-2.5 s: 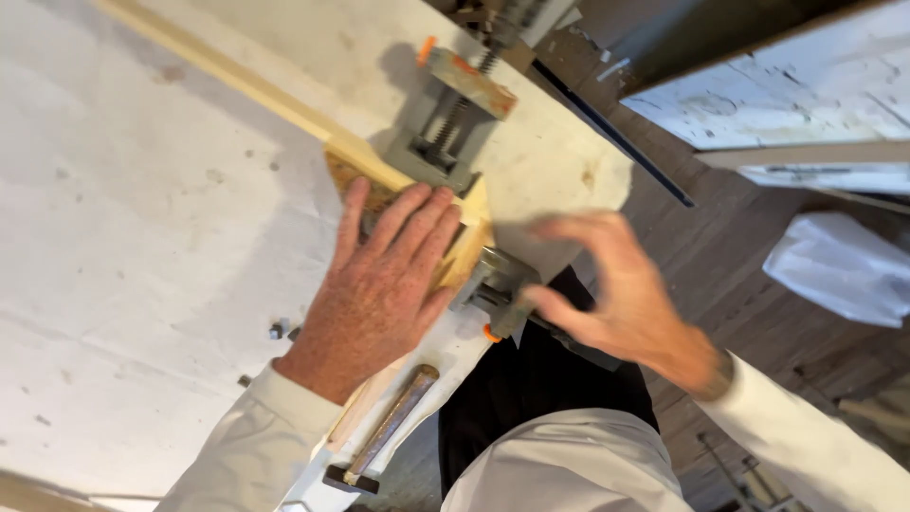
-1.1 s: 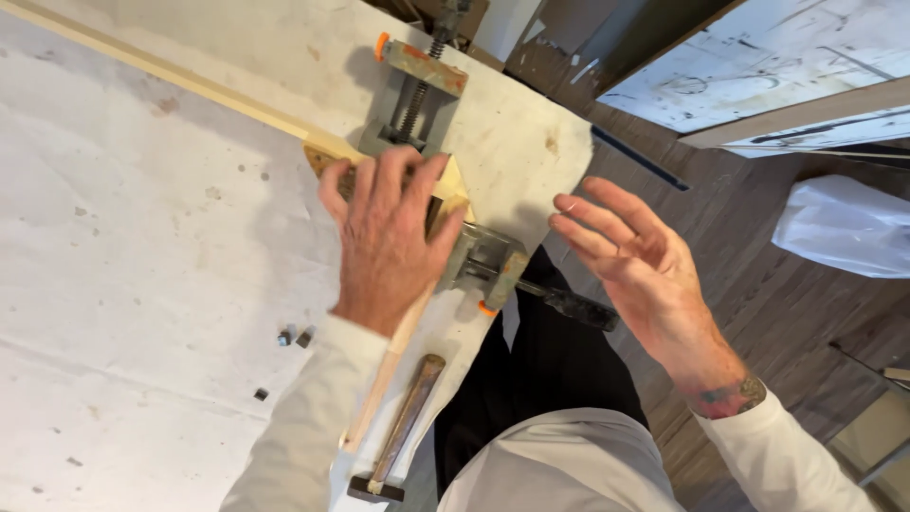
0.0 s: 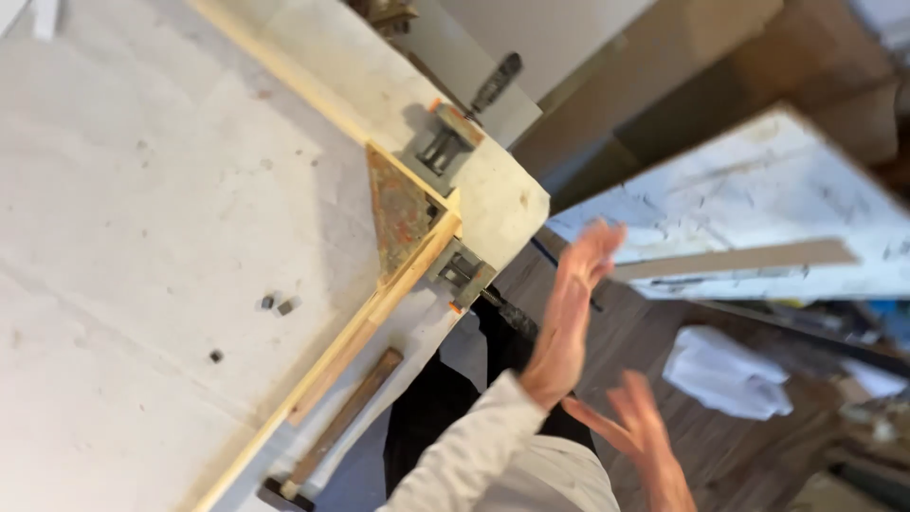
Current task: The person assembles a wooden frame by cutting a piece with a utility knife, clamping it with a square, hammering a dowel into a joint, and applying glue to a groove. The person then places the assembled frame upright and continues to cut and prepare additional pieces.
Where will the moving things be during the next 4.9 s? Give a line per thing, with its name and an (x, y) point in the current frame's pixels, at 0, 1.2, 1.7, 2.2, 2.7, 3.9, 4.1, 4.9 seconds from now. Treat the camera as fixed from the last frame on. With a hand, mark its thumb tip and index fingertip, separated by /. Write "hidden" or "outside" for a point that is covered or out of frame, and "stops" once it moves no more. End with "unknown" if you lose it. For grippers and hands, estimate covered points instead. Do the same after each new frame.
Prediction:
small stack of metal V-nails: (216, 356) (216, 356) (216, 356) (265, 368) (330, 385) (328, 416) (331, 401) (284, 371)
left hand: (568, 279)/(591, 232) (534, 282)/(539, 316) (517, 319)/(499, 325) (236, 358)/(222, 336) (321, 409)/(283, 383) (338, 431)/(309, 384) (338, 418)/(309, 376) (288, 339)/(285, 334)
right hand: (640, 487)/(630, 361) (517, 99)/(524, 70) (530, 199)/(492, 199) (566, 240)/(596, 252) (346, 391)/(304, 391) (318, 427)/(303, 427) (320, 414)/(313, 410) (375, 303)/(372, 310)

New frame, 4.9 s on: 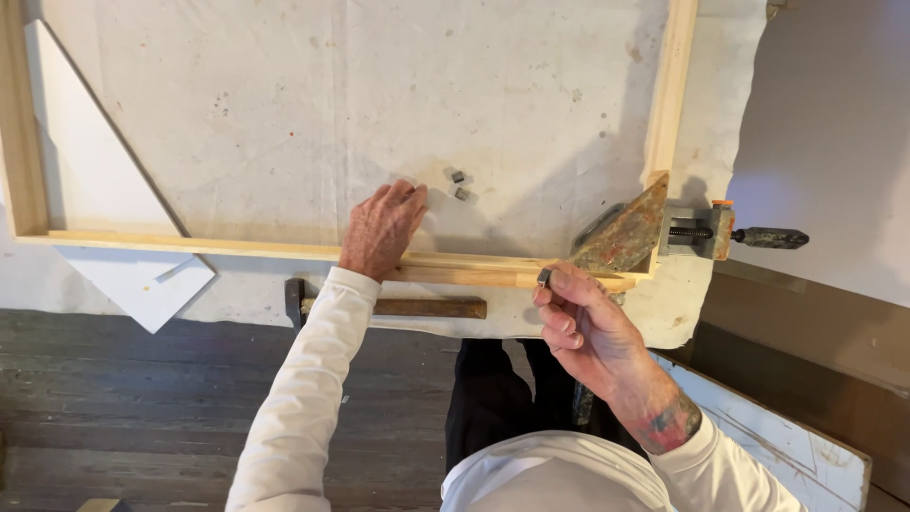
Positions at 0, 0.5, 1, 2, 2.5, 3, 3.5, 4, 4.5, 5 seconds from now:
wooden-handled hammer: (395, 306) (395, 306) (395, 306) (395, 306) (395, 306) (395, 306) (380, 302) (500, 321) (698, 220) (661, 215)
small stack of metal V-nails: (440, 236) (414, 201) stops
single metal V-nail: (545, 277) (494, 355) (487, 463) outside outside outside (434, 483) (514, 405) (586, 334) (651, 271)
left hand: (420, 208)/(422, 202) (481, 373)/(483, 364) (466, 483)/(468, 500) outside outside outside (431, 485)/(430, 486) (544, 410)/(550, 410) (641, 281)/(653, 287) (649, 272)/(646, 278)
right hand: (559, 277)/(550, 278) (508, 339)/(512, 348) (495, 437)/(526, 447) outside outside outside (414, 310)/(392, 292) (550, 367)/(540, 323) (679, 288)/(709, 245) (653, 265)/(674, 237)

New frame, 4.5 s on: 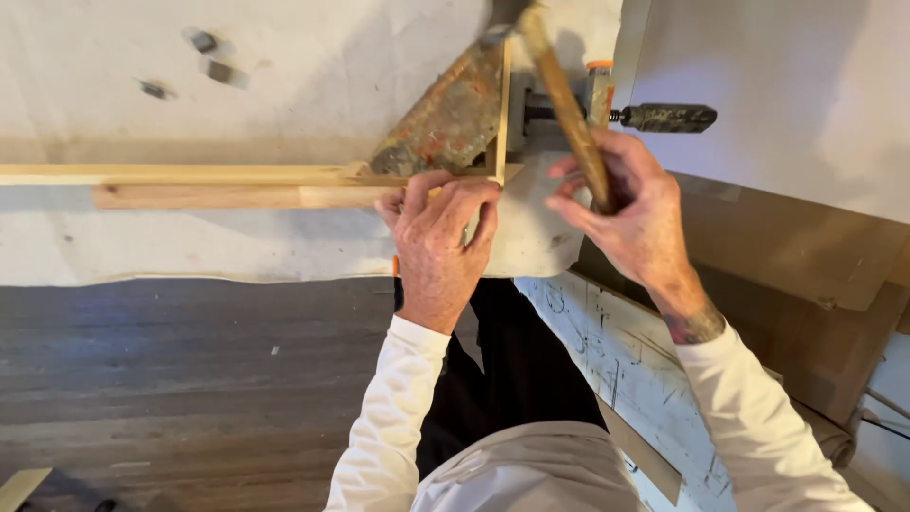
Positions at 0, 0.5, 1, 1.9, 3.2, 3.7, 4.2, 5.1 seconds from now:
wooden-handled hammer: (562, 100) (509, 94) (493, 91) (537, 104) (596, 247) (738, 269) (717, 260) (591, 230)
single metal V-nail: (408, 272) (503, 178) (501, 177) (499, 176) (501, 176) hidden hidden hidden
left hand: (489, 194)/(498, 200) (499, 180)/(490, 188) (500, 179)/(490, 193) (494, 178)/(489, 193) (486, 180)/(481, 182) (499, 197)/(461, 91) (486, 178)/(467, 91) (490, 179)/(467, 83)
right hand: (547, 201)/(582, 137) (509, 171)/(533, 128) (505, 172)/(526, 132) (544, 189)/(565, 142) (626, 331)/(624, 272) (708, 382)/(695, 355) (676, 352)/(672, 339) (632, 309)/(643, 307)

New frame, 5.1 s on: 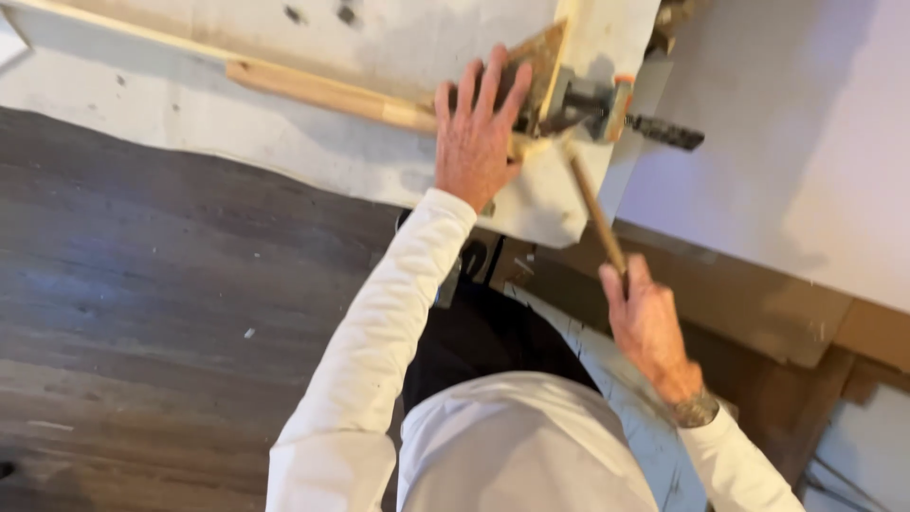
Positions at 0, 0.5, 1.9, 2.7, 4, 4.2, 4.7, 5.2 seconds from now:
wooden-handled hammer: (593, 206) (721, 234) (674, 199) (672, 213) (255, 145) stops
black clamp screw handle: (667, 132) (667, 132) (667, 132) (667, 132) (654, 149) (651, 159) (641, 168) (658, 163)
left hand: (516, 168)/(522, 74) (518, 173)/(522, 81) (517, 169)/(524, 75) (510, 197)/(535, 173) (484, 276)/(459, 293) (482, 274)/(447, 294) (475, 289)/(447, 296) (457, 304)/(439, 295)
right hand: (615, 280)/(624, 288) (646, 290)/(639, 281) (647, 282)/(646, 283) (683, 295)/(658, 308) (633, 176)/(672, 171) (628, 182)/(661, 184) (645, 169)/(652, 164) (682, 129)/(652, 189)

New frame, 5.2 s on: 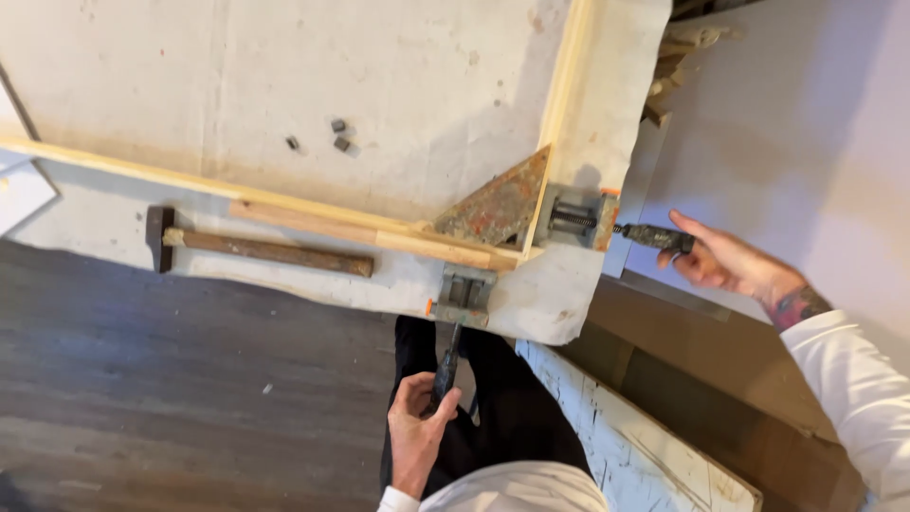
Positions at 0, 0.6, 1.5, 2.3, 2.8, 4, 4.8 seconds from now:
paint-stained triangular block: (502, 205) (502, 205) (502, 205) (502, 205) (502, 205) (518, 188) (426, 87)
left hand: (461, 391)/(444, 381) (436, 382)/(469, 385) (428, 383)/(460, 408) (420, 384)/(456, 403) (486, 248)/(457, 188) (492, 246)/(490, 189) (422, 137)/(407, 62)
right hand: (681, 207)/(656, 263) (658, 260)/(678, 230) (652, 263)/(683, 229) (671, 246)/(680, 229) (576, 277)/(601, 268) (550, 307)/(583, 266) (599, 308)/(593, 325)

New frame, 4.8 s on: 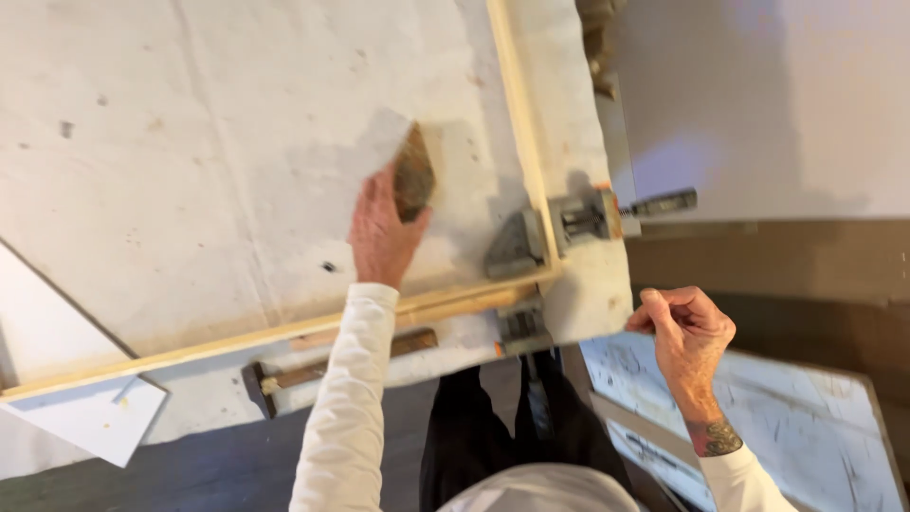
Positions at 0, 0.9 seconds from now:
rectangular wooden frame: (277, 333) (316, 332)
left hand: (426, 213)/(390, 163) (287, 348)/(282, 340)
right hand: (642, 288)/(643, 305) (531, 65)/(528, 61)

